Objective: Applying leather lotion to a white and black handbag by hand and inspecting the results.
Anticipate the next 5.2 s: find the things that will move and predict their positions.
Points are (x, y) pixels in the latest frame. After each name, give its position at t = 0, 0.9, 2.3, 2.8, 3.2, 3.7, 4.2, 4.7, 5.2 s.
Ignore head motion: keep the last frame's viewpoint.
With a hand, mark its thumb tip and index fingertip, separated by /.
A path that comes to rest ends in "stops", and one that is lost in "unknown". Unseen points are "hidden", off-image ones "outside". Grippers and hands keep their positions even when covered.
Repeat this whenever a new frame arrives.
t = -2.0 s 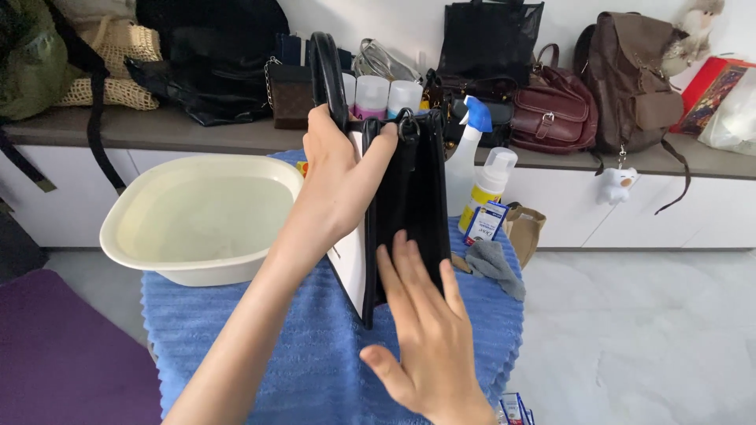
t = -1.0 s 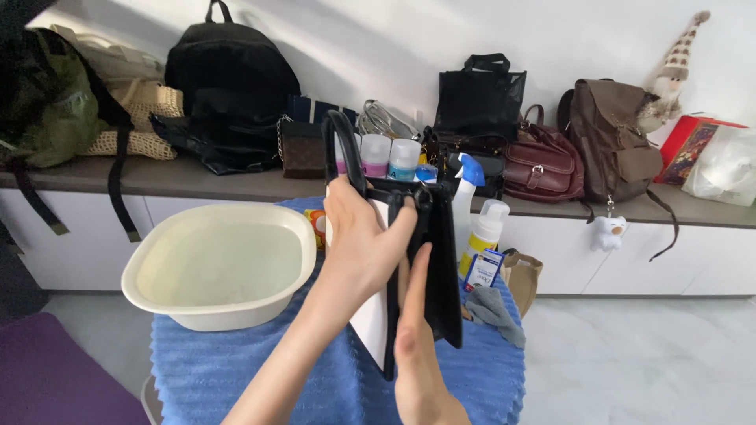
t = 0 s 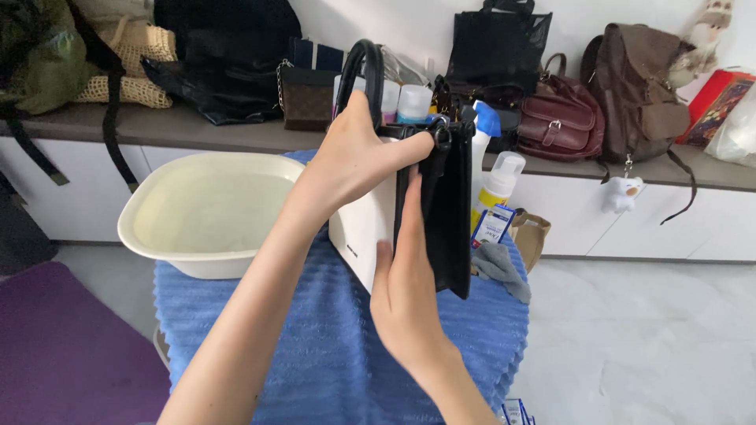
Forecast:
white and black handbag: (399, 210) (404, 252) (397, 254) (395, 246) (398, 254) (404, 257) (406, 257) (407, 259) (399, 255)
left hand: (427, 139)/(384, 135) (440, 165)/(391, 196) (436, 170)/(373, 194) (433, 167)/(374, 188) (432, 167)/(370, 191) (427, 165)/(378, 197) (427, 166)/(393, 220) (428, 173)/(384, 204) (394, 226)/(396, 217)
right hand: (386, 240)/(416, 182) (379, 352)/(376, 315) (360, 354)/(366, 304) (391, 309)/(380, 271) (352, 379)/(342, 306) (445, 340)/(455, 284) (482, 251)/(492, 194) (451, 332)/(460, 286) (450, 207)/(409, 205)

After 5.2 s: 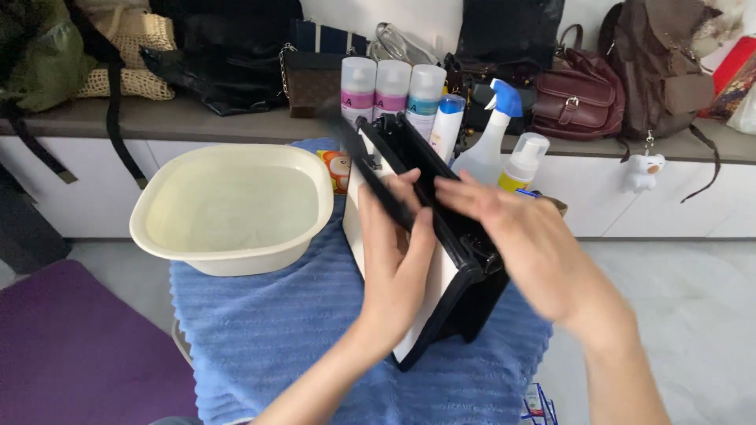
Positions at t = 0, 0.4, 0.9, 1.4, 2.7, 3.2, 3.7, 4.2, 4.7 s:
white and black handbag: (425, 242) (425, 236) (425, 233) (433, 243) (432, 230) (377, 230) (469, 263) (462, 281) (460, 276)
left hand: (419, 212)/(420, 203) (410, 226)/(401, 228) (418, 233)/(401, 232) (425, 242)/(409, 240) (490, 302)/(418, 236) (327, 232)/(332, 219) (329, 204)/(328, 241) (328, 244)/(315, 199) (362, 261)/(321, 189)
right hand: (482, 190)/(432, 190) (397, 125)/(402, 109) (424, 164)/(408, 134) (410, 175)/(357, 196) (433, 135)/(391, 117) (429, 120)/(415, 101) (584, 195)/(571, 164) (582, 231)/(583, 188) (549, 223)/(531, 214)

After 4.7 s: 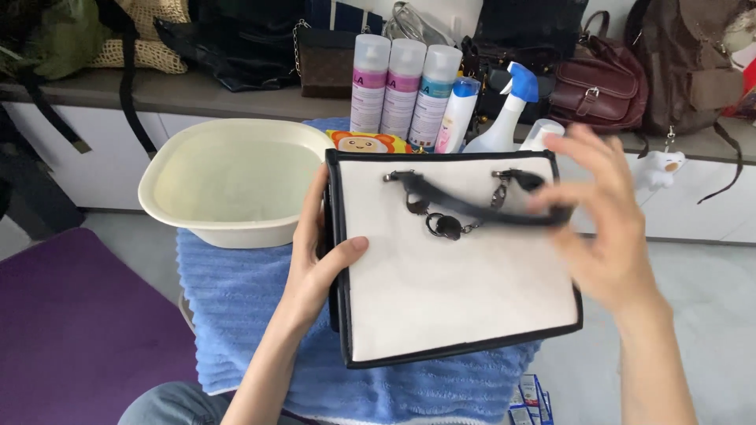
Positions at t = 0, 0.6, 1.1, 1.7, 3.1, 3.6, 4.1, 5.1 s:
white and black handbag: (455, 257) (454, 246) (473, 266) (457, 311) (453, 313) (454, 306) stops
white lotion jar: (451, 191) (451, 191) (451, 191) (451, 191) (445, 180) (444, 162) (449, 137) (463, 135)
blue jar lid: hidden hidden hidden (460, 169) (449, 158) (461, 151) (466, 122) (478, 110)
left hand: (359, 237)/(323, 167) (365, 221)/(328, 153) (361, 219)/(331, 172) (352, 261)/(332, 226) (338, 264)/(312, 225) (435, 201)/(423, 176) (457, 175)/(435, 114) (480, 169)/(469, 141)
right hand: (545, 209)/(528, 200) (498, 120)/(489, 131) (560, 211)/(536, 212) (536, 259)/(514, 273) (438, 170)/(452, 163) (437, 178)/(452, 148) (457, 98)/(469, 127) (444, 116)/(446, 92)

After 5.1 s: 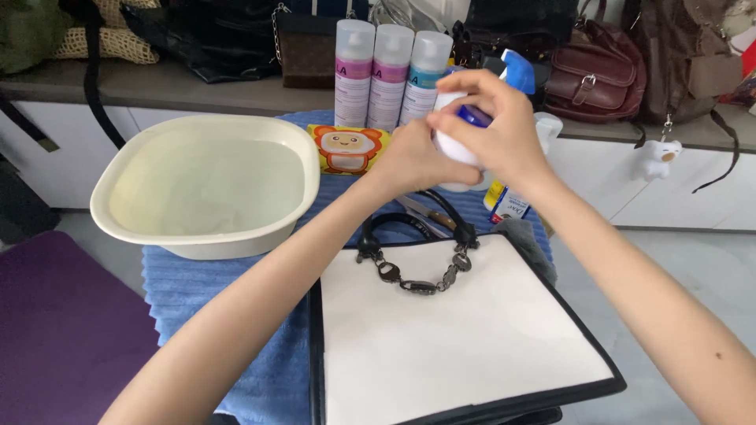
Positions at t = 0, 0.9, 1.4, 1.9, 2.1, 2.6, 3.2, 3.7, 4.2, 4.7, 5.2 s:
white and black handbag: (455, 336) (455, 336) (455, 336) (455, 336) (455, 336) (455, 336) (455, 336) (438, 333) (431, 344) stops
white lotion jar: (456, 144) (456, 177) (446, 180) (447, 178) (449, 181) (443, 183) (441, 184) (449, 192) stops
blue jar lid: (474, 116) (464, 158) (461, 172) (474, 174) (486, 149) (444, 156) (446, 162) (455, 169) stops
left hand: (475, 180)/(462, 145) (459, 208)/(450, 162) (452, 200)/(436, 163) (457, 203)/(442, 172) (459, 207)/(436, 168) (455, 211)/(428, 172) (449, 198)/(427, 164) (367, 271)/(382, 226) (326, 306)/(300, 258) (323, 312)/(303, 261) (320, 311)/(299, 259)
right hand: (434, 120)/(437, 91) (486, 151)/(465, 142) (444, 197)/(450, 169) (456, 158)/(454, 162) (481, 117)/(460, 125) (434, 163)/(437, 125) (442, 164)/(448, 127) (545, 418)/(469, 348) (509, 420)/(473, 325) outside/(484, 365) (324, 419)/(315, 376)

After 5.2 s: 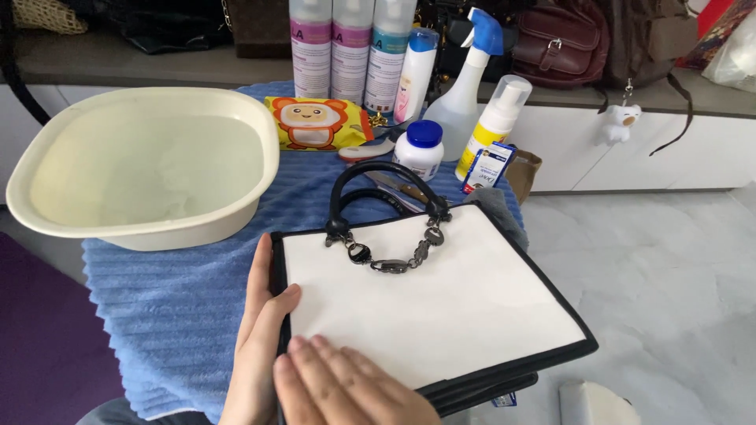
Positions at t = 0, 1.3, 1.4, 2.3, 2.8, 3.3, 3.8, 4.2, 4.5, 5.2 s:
white and black handbag: (416, 313) (417, 316) (416, 317) (417, 313) (404, 308) (412, 309) (418, 307) (409, 304) stops
right hand: (302, 403)/(290, 360) (473, 356)/(455, 284) (440, 359)/(449, 275) (500, 407)/(428, 320) (433, 265)/(457, 211) (379, 323)/(437, 247) outside/(314, 377) outside/(462, 396) outside/(550, 366) (385, 401)/(403, 381)

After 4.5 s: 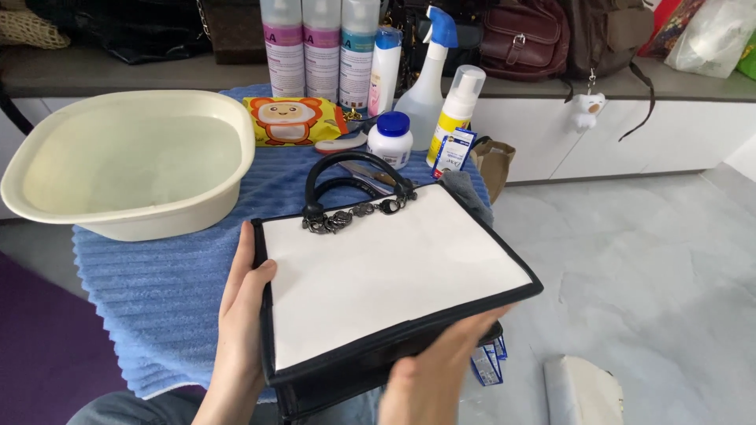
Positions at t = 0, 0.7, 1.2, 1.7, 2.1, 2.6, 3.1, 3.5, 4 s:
white and black handbag: (385, 283) (385, 283) (387, 275) (399, 272) (369, 202) stops
left hand: (268, 266)/(248, 228) (266, 267)/(247, 229) (268, 264)/(243, 232) (287, 263)/(244, 194) (263, 189)/(214, 116) (261, 200)/(227, 138) (256, 195)/(232, 143) (260, 207)/(234, 151) (257, 218)/(252, 167)
right hand: (406, 363)/(495, 311) (366, 373)/(383, 355) (541, 303)/(505, 245) (543, 296)/(514, 265) (479, 240)/(468, 205) (446, 203)/(496, 170) (299, 321)/(305, 242) (427, 188)/(505, 155) (291, 289)/(338, 225)

